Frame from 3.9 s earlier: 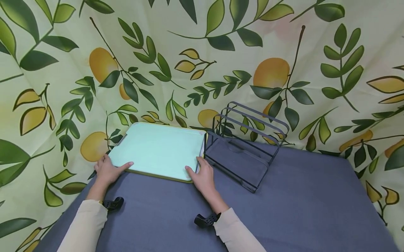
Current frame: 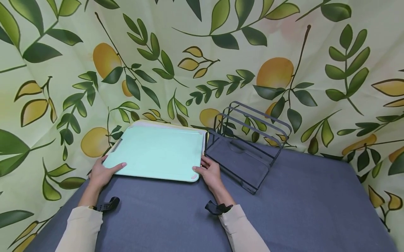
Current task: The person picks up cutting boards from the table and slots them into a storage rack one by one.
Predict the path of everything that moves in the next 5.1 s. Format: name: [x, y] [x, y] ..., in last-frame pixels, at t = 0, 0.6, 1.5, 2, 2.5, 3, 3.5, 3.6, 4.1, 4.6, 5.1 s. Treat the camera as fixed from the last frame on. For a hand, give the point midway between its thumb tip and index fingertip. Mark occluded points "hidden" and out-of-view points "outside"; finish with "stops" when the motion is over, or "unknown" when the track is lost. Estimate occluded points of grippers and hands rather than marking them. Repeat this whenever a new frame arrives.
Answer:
mint green cutting board: [157, 153] [155, 152] [153, 153] [151, 153] [151, 153] [150, 154] [149, 154] [149, 154] [147, 155] stops
left hand: [112, 160] [112, 161] [112, 161] [109, 160] [108, 161] [107, 162] [105, 162] [104, 163] [99, 162] [96, 164] [92, 159]

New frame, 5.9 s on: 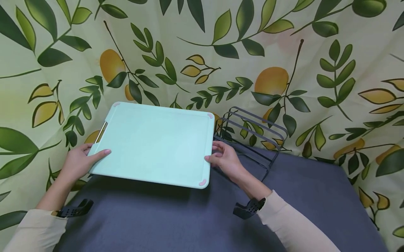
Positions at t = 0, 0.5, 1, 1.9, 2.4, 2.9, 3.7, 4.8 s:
mint green cutting board: [154, 143] [170, 135] [186, 128] [218, 109] [234, 103] [252, 96] [269, 85] [280, 79]
left hand: [101, 149] [117, 139] [134, 130] [164, 113] [178, 101] [194, 95] [208, 86] [221, 83]
right hand: [209, 151] [225, 142] [241, 136] [278, 123] [298, 117] [315, 113] [333, 105] [343, 100]

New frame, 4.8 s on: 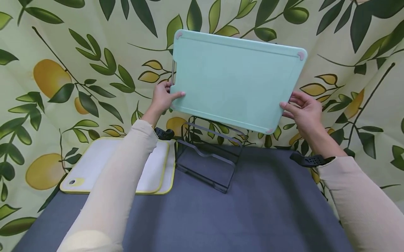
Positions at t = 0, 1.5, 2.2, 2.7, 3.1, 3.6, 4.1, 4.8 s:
mint green cutting board: [234, 81] [233, 88] [230, 99] [227, 108] [225, 113] [221, 120] [220, 126] [220, 127]
left hand: [180, 88] [184, 92] [183, 102] [181, 109] [181, 116] [179, 123] [178, 127] [172, 127]
right hand: [286, 97] [284, 105] [278, 116] [273, 125] [269, 131] [265, 138] [263, 143] [264, 144]

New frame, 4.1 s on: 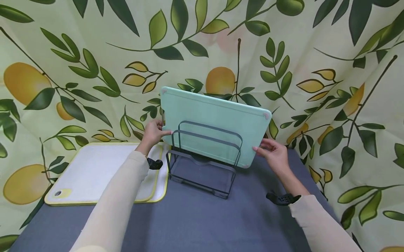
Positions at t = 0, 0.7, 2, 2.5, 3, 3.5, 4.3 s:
left hand: [169, 130] [163, 129] [62, 185] [49, 191] [50, 194] stops
right hand: [258, 143] [260, 145] [182, 153] [164, 161] [152, 171] [154, 175] [154, 176]

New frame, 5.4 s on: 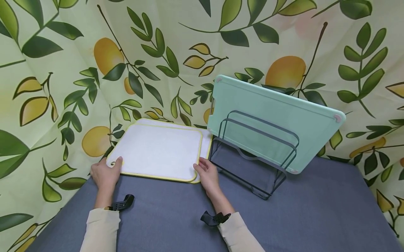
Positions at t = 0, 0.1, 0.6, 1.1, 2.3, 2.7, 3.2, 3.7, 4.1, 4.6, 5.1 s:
left hand: [110, 160] [111, 160] [109, 162] [109, 160] [105, 161] [103, 160] [103, 158] [103, 158] [103, 157] [101, 156] [100, 155]

